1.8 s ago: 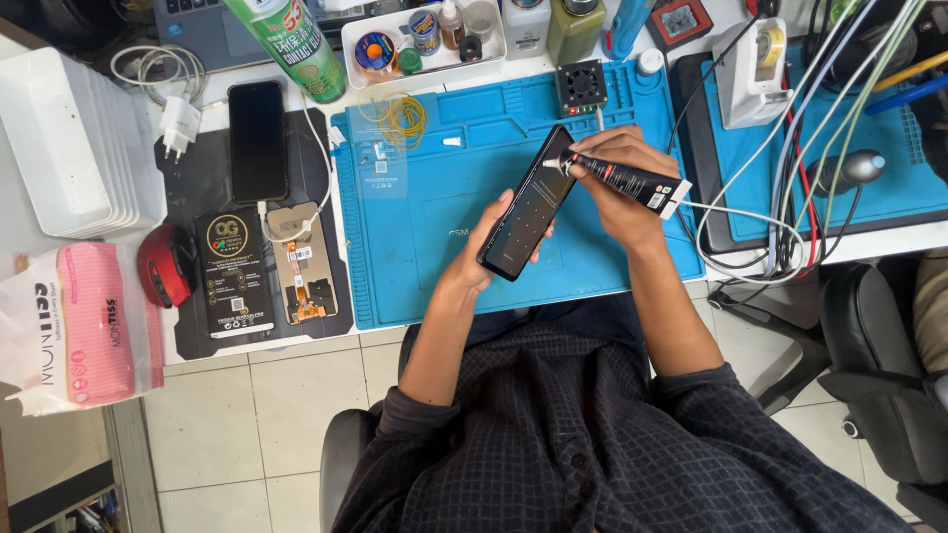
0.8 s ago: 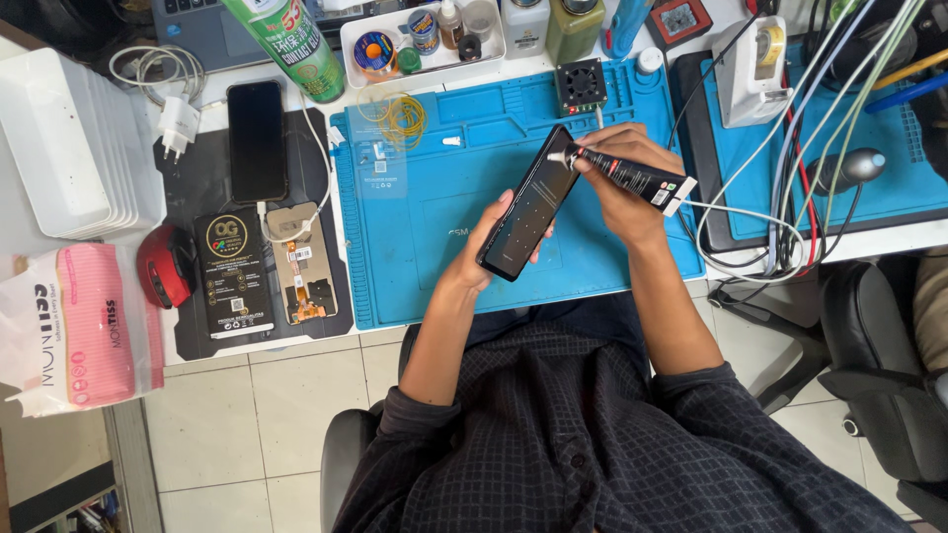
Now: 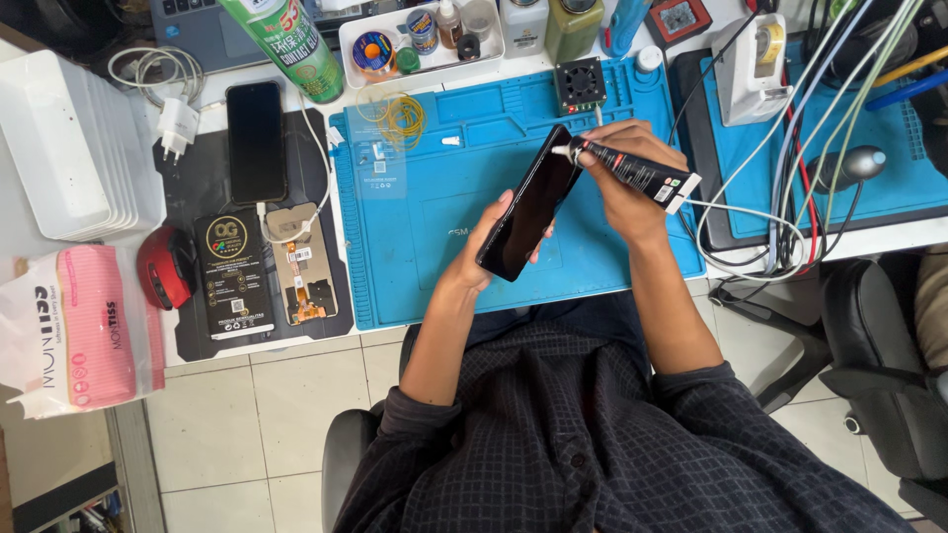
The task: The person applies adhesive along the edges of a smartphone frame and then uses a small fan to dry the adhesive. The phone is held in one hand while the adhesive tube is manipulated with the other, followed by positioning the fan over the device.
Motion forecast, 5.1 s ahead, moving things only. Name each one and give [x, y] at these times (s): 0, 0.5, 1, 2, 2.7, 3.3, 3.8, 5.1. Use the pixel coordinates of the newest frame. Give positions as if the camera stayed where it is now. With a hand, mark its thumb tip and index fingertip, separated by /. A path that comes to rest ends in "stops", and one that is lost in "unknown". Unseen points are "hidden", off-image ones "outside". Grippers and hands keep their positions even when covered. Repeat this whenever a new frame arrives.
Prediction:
black smartphone: [530, 203] [531, 204] [531, 204] [534, 206] [534, 205] [534, 206] [526, 215] [517, 243]
black adhesive tube: [637, 172] [638, 173] [639, 175] [649, 166] [653, 163] [652, 164] [691, 145] [671, 112]
left hand: [505, 189]/[554, 207] [506, 188]/[555, 208] [506, 189]/[554, 210] [507, 191]/[555, 212] [507, 190]/[556, 212] [507, 192]/[555, 212] [484, 190]/[551, 212] [480, 212]/[533, 249]
right hand: [576, 153]/[590, 154] [578, 153]/[593, 154] [577, 154]/[595, 155] [587, 143]/[601, 144] [593, 138]/[606, 143] [595, 137]/[607, 141] [648, 134]/[652, 127] [611, 146]/[600, 136]

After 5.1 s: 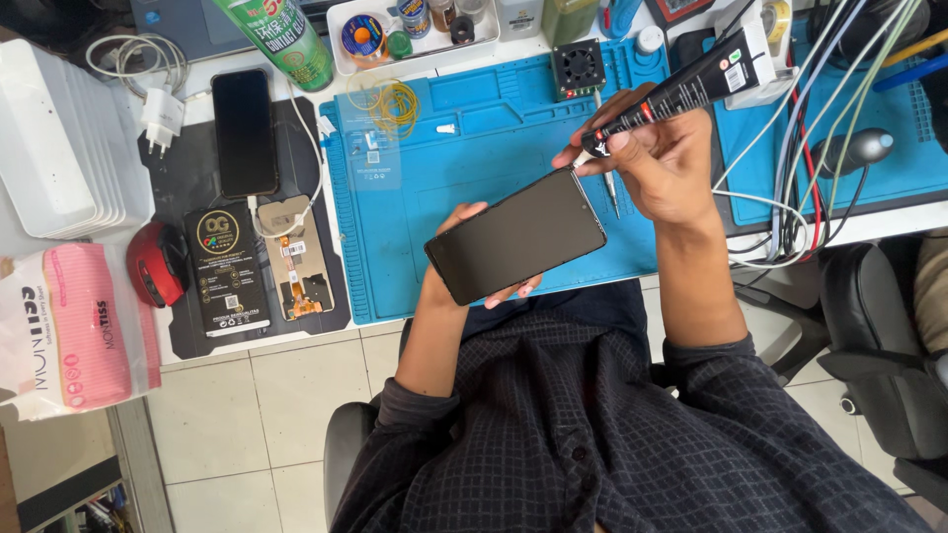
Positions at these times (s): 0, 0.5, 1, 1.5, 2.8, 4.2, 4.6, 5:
black smartphone: [515, 235] [517, 235] [521, 236] [517, 214] [518, 186] stops
black adhesive tube: [674, 98] [675, 96] [686, 98] [666, 88] [559, 167] [554, 191] stops
left hand: [477, 204]/[532, 242] [480, 204]/[531, 239] [482, 204]/[530, 244] [477, 197]/[540, 210] [471, 180]/[492, 133] stops
right hand: [612, 134]/[600, 124] [610, 134]/[598, 125] [621, 138]/[610, 129] [643, 100]/[617, 107] [515, 167]/[520, 156] [510, 185]/[516, 172] stops

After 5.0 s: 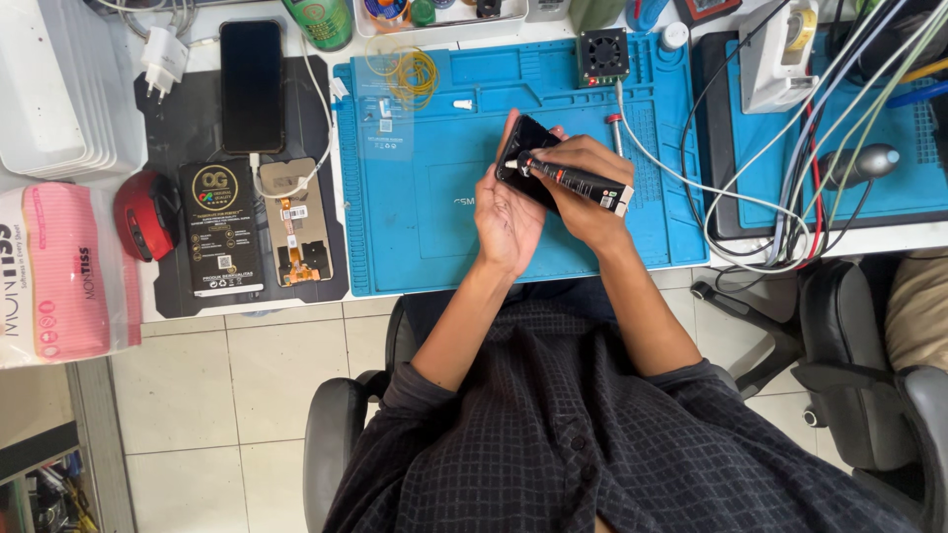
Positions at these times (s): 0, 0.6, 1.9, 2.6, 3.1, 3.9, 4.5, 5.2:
black smartphone: [538, 172] [538, 173] [546, 178] [532, 172] [532, 172] [550, 174] [492, 158] [466, 147]
black adhesive tube: [576, 181] [578, 179] [665, 157] [576, 189] [570, 191] [657, 157] [670, 95] [581, 126]
left hand: [489, 163]/[517, 112] [488, 163]/[515, 113] [488, 164]/[529, 118] [491, 168]/[533, 123] [493, 169]/[535, 124] [488, 160]/[538, 127] [396, 148]/[462, 105] [381, 123]/[444, 85]
right hand: [533, 167]/[541, 155] [534, 166]/[543, 153] [621, 143]/[627, 128] [533, 173]/[544, 165] [531, 174]/[542, 165] [605, 151]/[612, 136] [631, 126]/[629, 109] [610, 94]/[615, 64]

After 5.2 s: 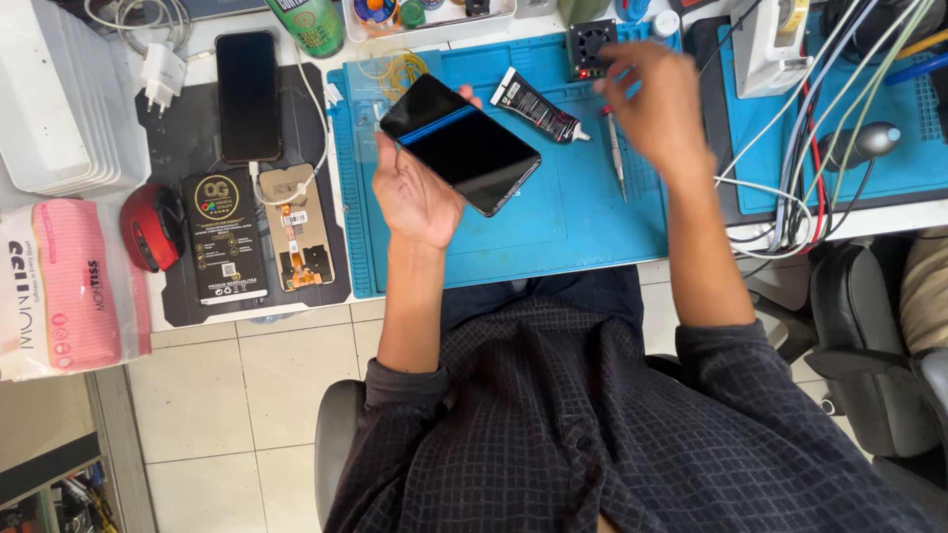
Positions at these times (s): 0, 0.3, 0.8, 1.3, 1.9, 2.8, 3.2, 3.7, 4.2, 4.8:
black smartphone: [459, 145] [441, 153] [449, 178] [528, 140] [517, 189] [524, 195] stops
black adhesive tube: [538, 110] [538, 110] [538, 110] [538, 110] [538, 110] [538, 110] [577, 115] [573, 113] stops
small white tube cap: [457, 104] [457, 104] [538, 117] [621, 130] [607, 144] stops
left hand: [374, 125]/[434, 84] [366, 133]/[426, 91] [369, 161]/[437, 118] [446, 85]/[551, 83] [477, 133]/[479, 125] [550, 115]/[546, 66] [560, 147]/[588, 108] stops
right hand: [600, 86]/[603, 56] [601, 99]/[600, 77] [473, 114]/[460, 97] [618, 142]/[623, 112] [607, 147]/[610, 133] stops

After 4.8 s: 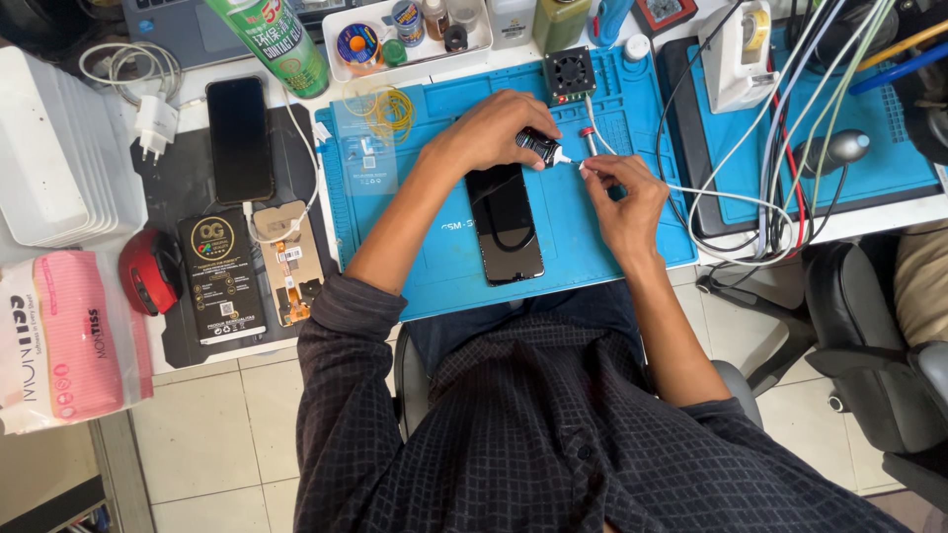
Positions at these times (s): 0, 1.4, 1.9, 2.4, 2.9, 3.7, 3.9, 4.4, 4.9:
black adhesive tube: [535, 144] [536, 150] [537, 145] [486, 107] [471, 104] [470, 96] [450, 101] stops
small white tube cap: [582, 166] [570, 164] [573, 148] [528, 92] [507, 83] [502, 76] stops
small square fan with white cable: [569, 76] [569, 76] [569, 76] [567, 79] [566, 82] [531, 133] [506, 162] [498, 137] [488, 121]
left hand: [539, 169]/[557, 135] [540, 173]/[559, 135] [544, 163]/[562, 124] [499, 112]/[512, 72] [487, 108]/[487, 73] [484, 90]/[479, 62] [460, 99]/[453, 101] [510, 177]/[486, 104] [497, 159]/[477, 101]
right hand: [585, 169]/[587, 159] [561, 180]/[574, 157] [565, 168]/[578, 137] [528, 97]/[533, 86] [576, 94]/[580, 29] [540, 165]/[526, 100] [523, 190]/[496, 121] [516, 167]/[499, 85] [496, 161]/[495, 81]

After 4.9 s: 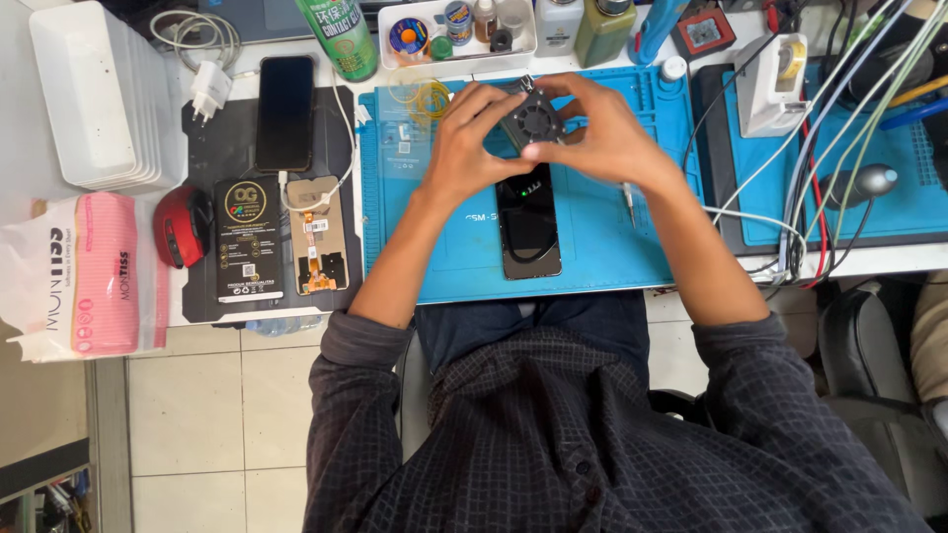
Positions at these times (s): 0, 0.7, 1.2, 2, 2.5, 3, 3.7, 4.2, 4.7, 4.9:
small square fan with white cable: [530, 117] [531, 136] [526, 148] [518, 213] [536, 244] [547, 140] [527, 149] [518, 157] stops
left hand: [533, 155]/[521, 97] [498, 167]/[490, 143] [483, 157]/[493, 150] [490, 141]/[490, 122] [491, 136]/[494, 120] [493, 128]/[495, 116] stops
right hand: [532, 157]/[540, 82] [538, 165]/[530, 78] [532, 179]/[524, 84] [535, 240]/[491, 172] [561, 261]/[501, 212] [550, 172]/[535, 100] [530, 181]/[517, 108] [522, 188]/[509, 117] [522, 187]/[508, 115] [525, 190]/[512, 122]

